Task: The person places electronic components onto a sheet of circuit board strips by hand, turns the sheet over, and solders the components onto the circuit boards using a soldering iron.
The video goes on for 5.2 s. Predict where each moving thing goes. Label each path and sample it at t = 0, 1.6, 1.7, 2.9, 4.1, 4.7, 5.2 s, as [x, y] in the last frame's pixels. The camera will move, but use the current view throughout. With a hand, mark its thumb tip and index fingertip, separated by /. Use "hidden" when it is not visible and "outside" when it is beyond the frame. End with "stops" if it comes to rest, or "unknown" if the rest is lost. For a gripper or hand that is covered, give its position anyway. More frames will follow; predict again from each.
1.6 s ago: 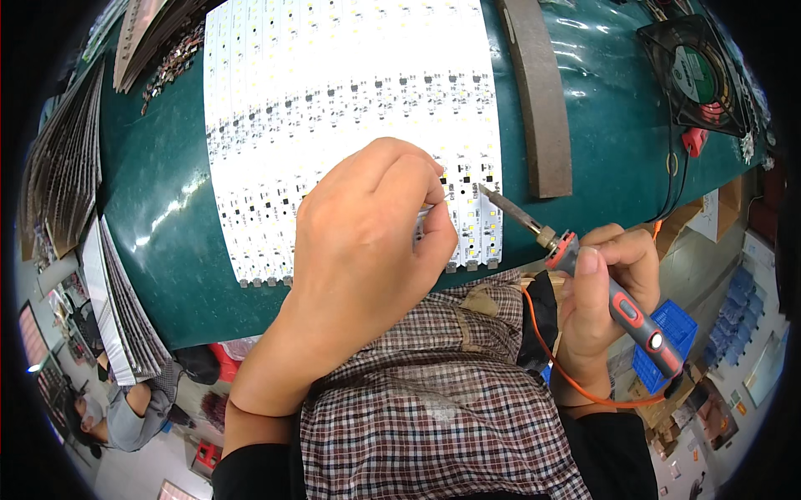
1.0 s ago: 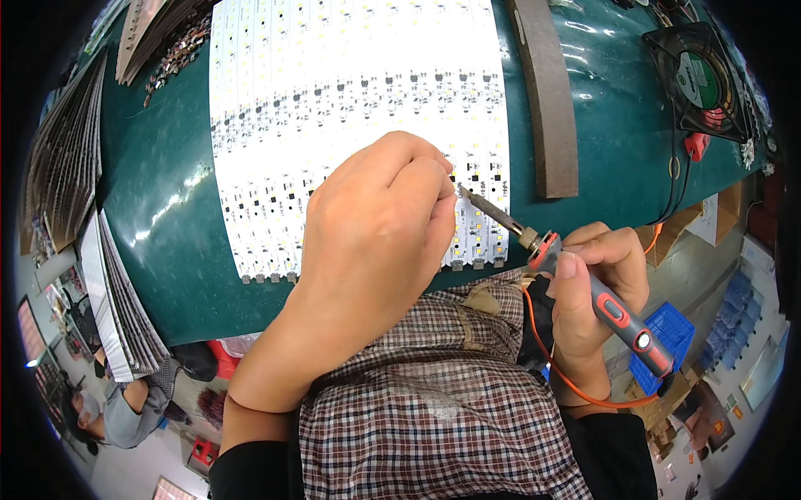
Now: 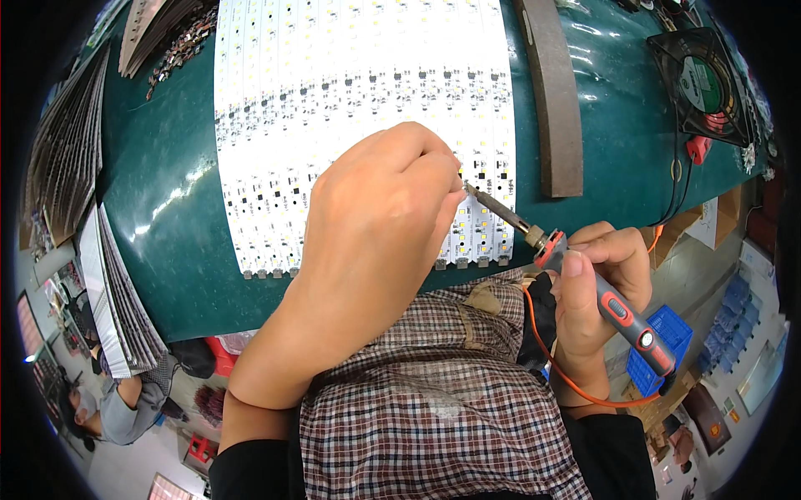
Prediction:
grey and red soldering iron: [578, 274] [558, 278] [558, 279] [541, 279] [543, 281] [547, 282] [528, 283]
left hand: [443, 188]/[440, 190] [418, 195]/[413, 191] [419, 194]/[414, 191] [397, 195]/[395, 192] [398, 201]/[396, 199] [398, 201]/[394, 196] [377, 199]/[373, 200]
right hand: [556, 254]/[581, 253] [531, 263]/[562, 257] [531, 263]/[562, 257] [511, 267]/[545, 257] [519, 262]/[549, 259] [527, 268]/[556, 262] [502, 268]/[534, 263]

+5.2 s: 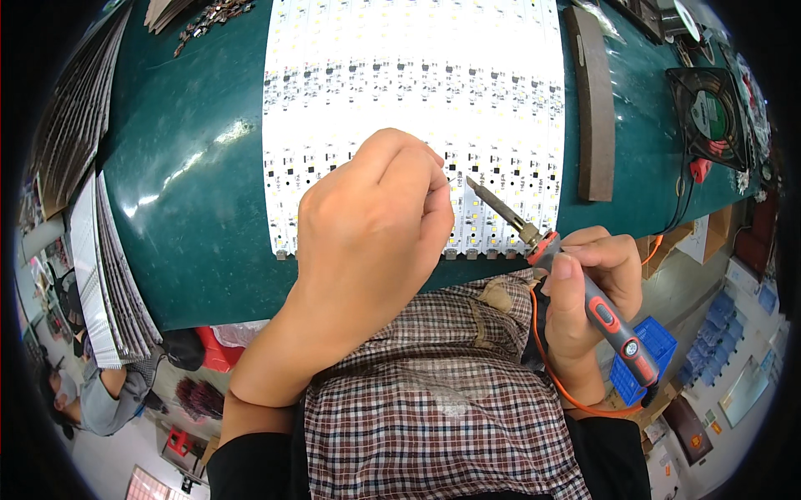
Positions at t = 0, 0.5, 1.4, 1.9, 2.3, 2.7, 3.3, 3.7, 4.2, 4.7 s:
grey and red soldering iron: [568, 274] [561, 272] [551, 272] [547, 274] [551, 275] [537, 271] [529, 273] [531, 273] [511, 268] [511, 272]
left hand: [430, 186]/[430, 186] [437, 185]/[438, 185] [405, 184]/[407, 183] [420, 193]/[414, 182] [411, 189]/[415, 184] [391, 186]/[389, 186] [395, 188]/[397, 183] [378, 189]/[376, 186] [373, 188]/[366, 184] [377, 192]/[375, 182]
right hand: [544, 260]/[574, 256] [539, 259]/[569, 253] [526, 262]/[558, 254] [519, 264]/[553, 254] [525, 267]/[556, 258] [509, 268]/[542, 254] [501, 269]/[537, 255] [506, 268]/[539, 255] [478, 268]/[515, 246] [479, 270]/[516, 250]

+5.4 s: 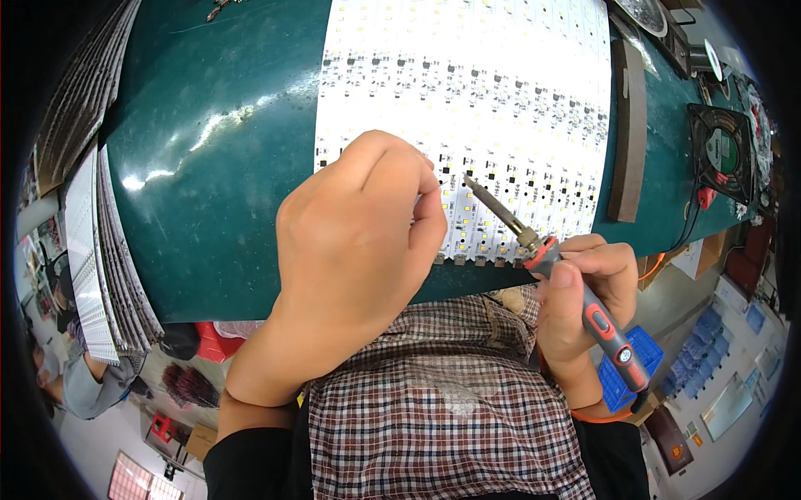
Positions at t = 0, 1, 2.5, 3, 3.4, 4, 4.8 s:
grey and red soldering iron: [563, 279] [537, 279] [520, 276] [521, 279] [510, 277] stops
left hand: [416, 191]/[421, 187] [408, 185]/[408, 186] [386, 190]/[378, 188] [364, 188]/[367, 182] [358, 183]/[357, 182] [364, 187]/[360, 182] [337, 183]/[332, 183]
right hand: [541, 274]/[571, 260] [504, 276]/[542, 259] [485, 275]/[525, 255] [490, 278]/[528, 259] [473, 276]/[514, 252] [469, 275]/[507, 254] [474, 271]/[510, 253]

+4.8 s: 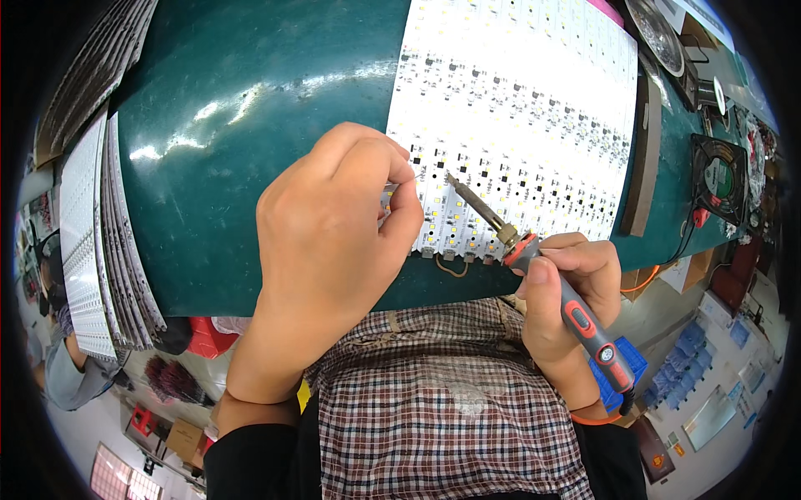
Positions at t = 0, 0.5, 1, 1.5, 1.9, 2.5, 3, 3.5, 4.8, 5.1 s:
grey and red soldering iron: [546, 276] [532, 275] [532, 275] [530, 272] [528, 275] [518, 271] [512, 272] [516, 271] [619, 223] [672, 276]
white LED circuit board sheet with pink back: [523, 111] [523, 111] [523, 111] [523, 111] [523, 111] [523, 111] [523, 111] [523, 111] [525, 126] [639, 136]
left hand: [395, 178]/[394, 177] [394, 178]/[393, 178] [398, 181]/[397, 179] [401, 175]/[402, 171] [398, 180]/[404, 171] [378, 175]/[377, 175] [378, 176]/[378, 172] [370, 178]/[359, 174] [396, 134]/[384, 107] [391, 174]/[374, 140]
right hand: [517, 271]/[551, 257] [499, 275]/[539, 253] [500, 274]/[539, 255] [497, 269]/[535, 250] [498, 272]/[535, 254] [482, 270]/[521, 249] [474, 271]/[516, 251] [484, 267]/[523, 249] [621, 185]/[631, 175] [676, 232]/[696, 223]

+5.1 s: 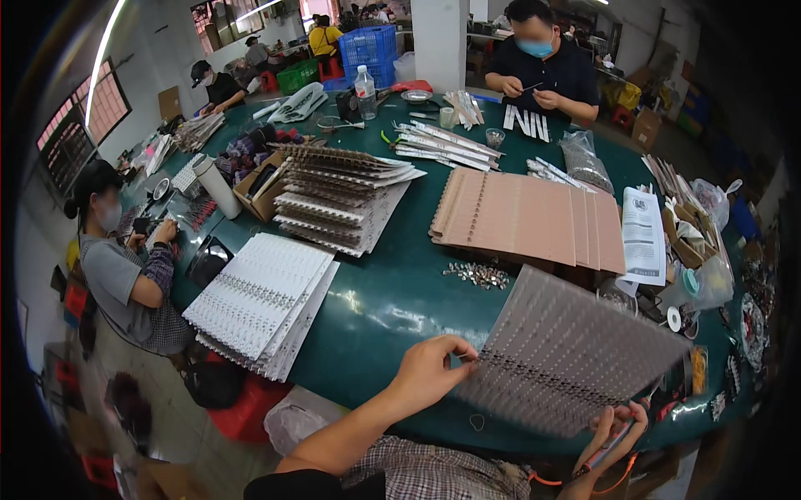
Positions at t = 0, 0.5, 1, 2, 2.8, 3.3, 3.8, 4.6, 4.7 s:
grey and red soldering iron: [613, 439] [626, 413] [624, 414] [632, 421] [592, 396] [588, 397] [602, 410] [618, 409] [666, 404]
white LED circuit board sheet with pink back: [569, 362] [507, 437] [493, 448] [597, 330] [259, 301] [270, 290] stops
white LED circuit board sheet with pink back: [509, 215] [509, 215] [509, 215] [509, 215] [509, 215] [509, 215] [507, 215] [556, 317] [546, 373]
left hand: [470, 369]/[468, 357] [448, 375]/[445, 367] [446, 370]/[446, 350] [468, 366]/[459, 360] [167, 306]/[172, 314] [261, 308]/[277, 321] [486, 240]/[487, 251] [474, 290]/[456, 308] [466, 324]/[451, 344]
right hand: [610, 411]/[629, 404] [586, 433]/[605, 420] [579, 434]/[600, 415] [622, 400]/[640, 393] [583, 371]/[588, 365] [577, 378]/[584, 370] [594, 388]/[600, 381] [609, 393]/[623, 382] [634, 393]/[630, 374]

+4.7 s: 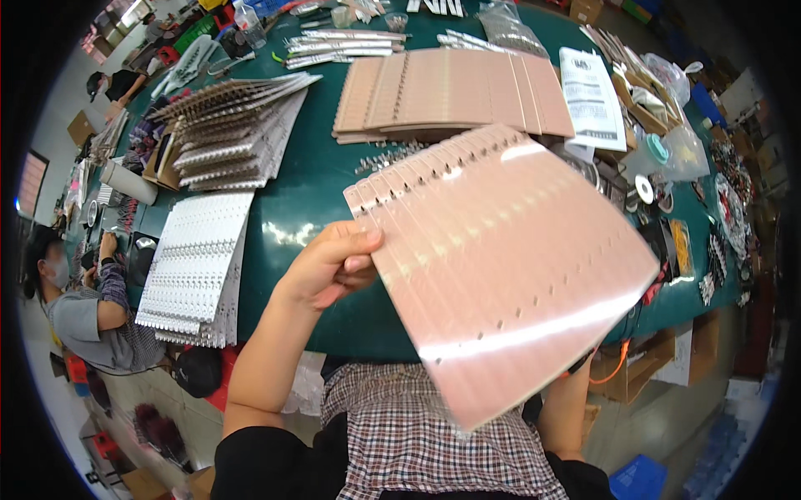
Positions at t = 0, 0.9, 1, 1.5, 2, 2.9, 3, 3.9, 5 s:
grey and red soldering iron: [653, 290] [618, 317] [619, 311] [621, 309] [621, 309] [581, 286] [579, 287] [609, 298] [573, 314]
white LED circuit board sheet with pink back: [501, 262] [472, 356] [472, 355] [469, 359] [462, 364] [460, 374] [461, 374] [467, 357] [486, 245]
left hand: [376, 226]/[365, 254] [356, 291]/[351, 281] [365, 294]/[359, 275] [387, 287]/[386, 273] [379, 284]/[383, 273] [371, 289]/[374, 277] [371, 287]/[373, 275] [376, 280]/[372, 267] [446, 290]/[448, 283]
right hand: [613, 277]/[604, 254] [587, 357]/[592, 334] [588, 355]/[593, 331] [589, 347]/[593, 329] [574, 351]/[593, 330] [544, 309]/[558, 293] [543, 311]/[557, 297] [564, 325]/[591, 302] [538, 301]/[562, 291]

